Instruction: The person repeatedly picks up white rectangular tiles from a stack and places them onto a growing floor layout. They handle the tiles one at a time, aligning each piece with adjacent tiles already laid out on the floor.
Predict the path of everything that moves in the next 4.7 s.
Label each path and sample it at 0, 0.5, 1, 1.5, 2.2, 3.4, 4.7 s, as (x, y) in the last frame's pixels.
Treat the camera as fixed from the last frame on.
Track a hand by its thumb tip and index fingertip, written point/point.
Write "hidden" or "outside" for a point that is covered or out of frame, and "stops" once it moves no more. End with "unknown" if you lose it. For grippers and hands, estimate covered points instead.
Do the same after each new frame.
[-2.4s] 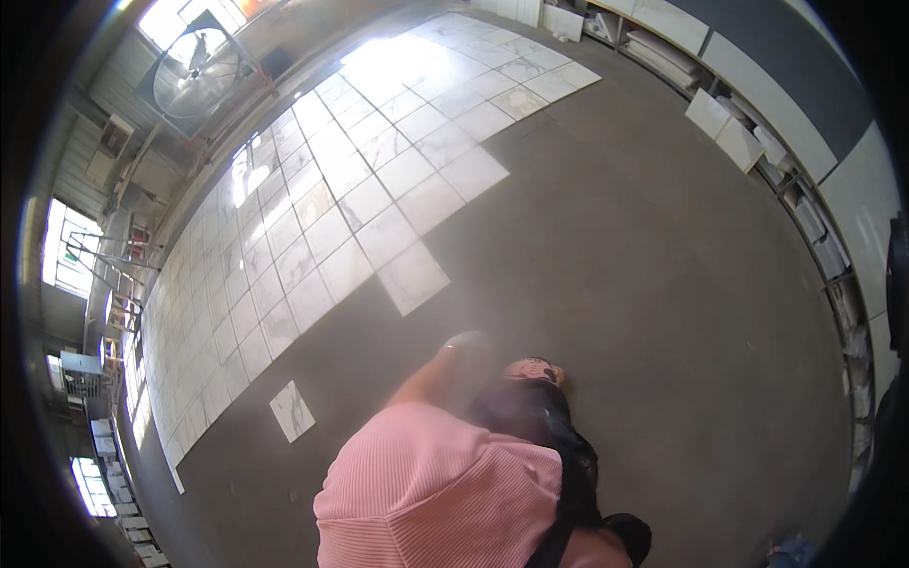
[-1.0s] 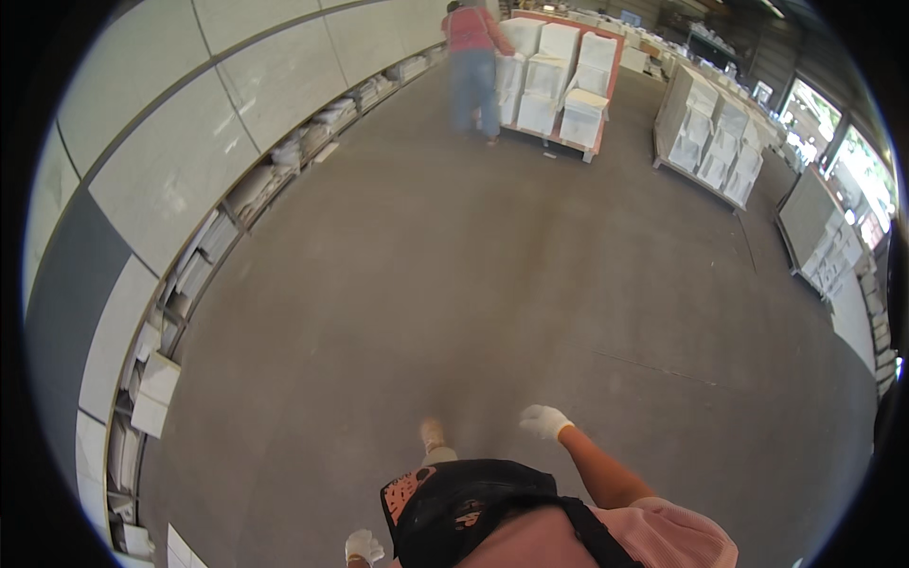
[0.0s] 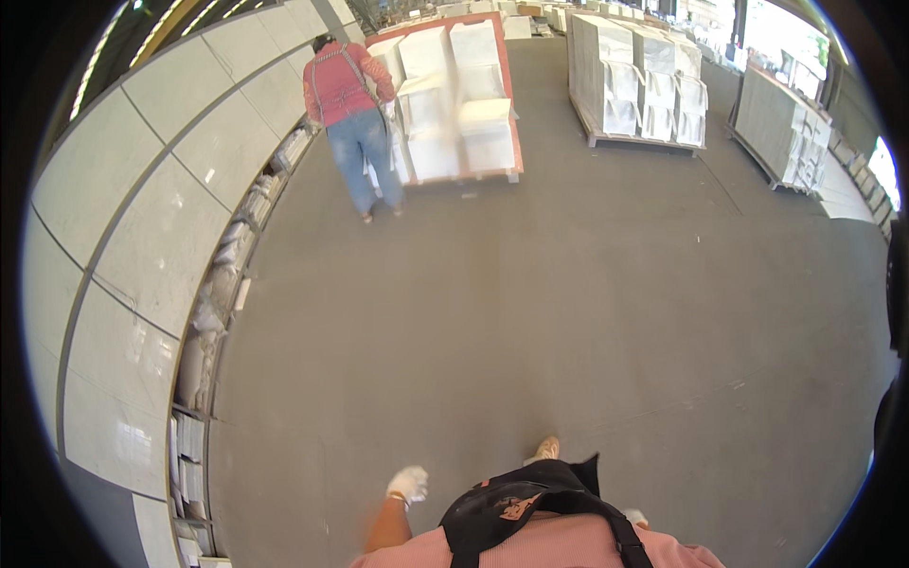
left hand: (426, 477)/(429, 475) (416, 414)/(418, 416) (426, 269)/(426, 267) (428, 261)/(427, 268) (441, 179)/(443, 182) (486, 172)/(486, 176) (488, 132)/(484, 140)
right hand: (613, 521)/(614, 522) (616, 344)/(617, 343) (603, 384)/(603, 386) (587, 203)/(588, 204) (589, 196)/(590, 200) (537, 128)/(538, 131) (485, 35)/(483, 31)

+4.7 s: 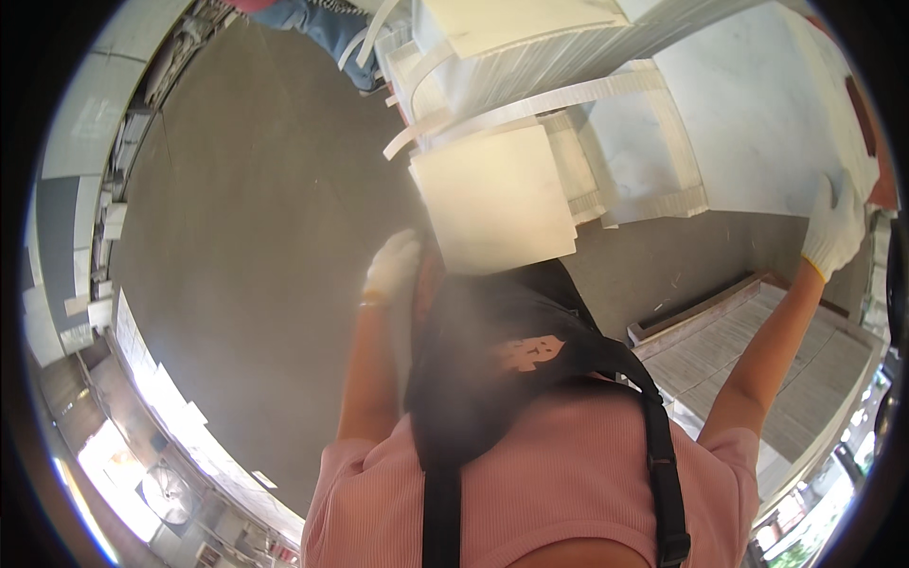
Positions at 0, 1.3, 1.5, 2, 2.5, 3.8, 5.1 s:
left hand: (411, 248)/(408, 235) (486, 208)/(483, 186) (471, 200)/(462, 177) (496, 206)/(485, 184) (485, 200)/(481, 183) (433, 267)/(435, 256) (435, 260)/(441, 269)
right hand: (828, 175)/(845, 166) (828, 144)/(845, 132) (821, 140)/(839, 133) (820, 137)/(839, 131) (821, 137)/(840, 132) (731, 164)/(737, 139) (557, 177)/(562, 185)

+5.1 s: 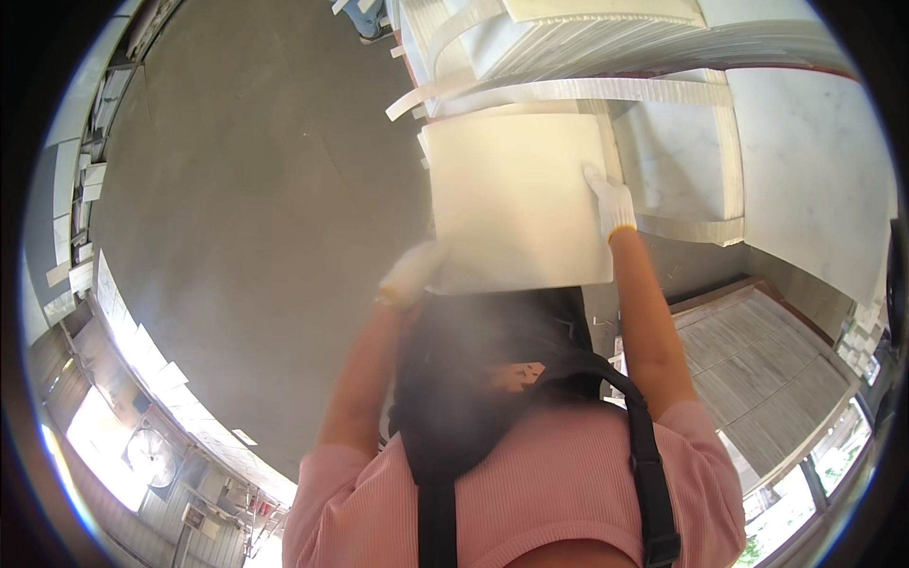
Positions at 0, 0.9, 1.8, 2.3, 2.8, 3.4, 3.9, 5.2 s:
cream-white square marble tile: (518, 203) (620, 177) (563, 137) (406, 151) (348, 231) (328, 231) (320, 268) (343, 256)
left hand: (444, 246)/(448, 252) (448, 99)/(480, 64) (403, 8)/(470, 20) (301, 12)/(334, 16) (263, 115)/(286, 117) (255, 154)/(265, 155) (247, 202)/(260, 206) (258, 202)/(266, 205)
right hand: (589, 167)/(589, 173) (778, 294)/(750, 236) (728, 258)/(706, 207) (499, 271)/(501, 243) (427, 294)/(432, 277) (839, 230)/(855, 228) (864, 210)/(878, 219) (831, 217)/(833, 214)

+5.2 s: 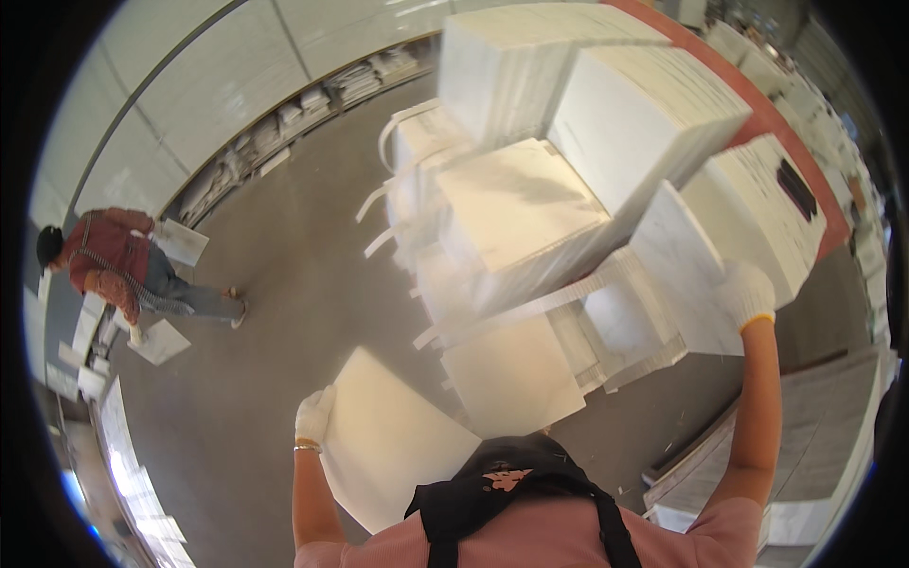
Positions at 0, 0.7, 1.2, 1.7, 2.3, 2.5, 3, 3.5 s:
cream-white square marble tile: (391, 437) (376, 451) (361, 464) (341, 459) (262, 399) (259, 386) (316, 257) (493, 236)
white marble tile with faint gray veins: (689, 270) (701, 263) (704, 257) stops
left hand: (330, 389)/(330, 394) (315, 405)/(318, 411) (297, 418)/(306, 425) (284, 406)/(290, 410) (242, 362)/(250, 374) (242, 336)/(247, 345) (272, 200)/(284, 210) (448, 201)/(454, 198)
right hand: (719, 282)/(725, 277) (761, 260)/(771, 240) (673, 318)/(670, 296) (469, 454)/(473, 435) (278, 391)/(279, 389) (269, 381)/(271, 381) (334, 304)/(333, 293) (489, 302)/(500, 290)

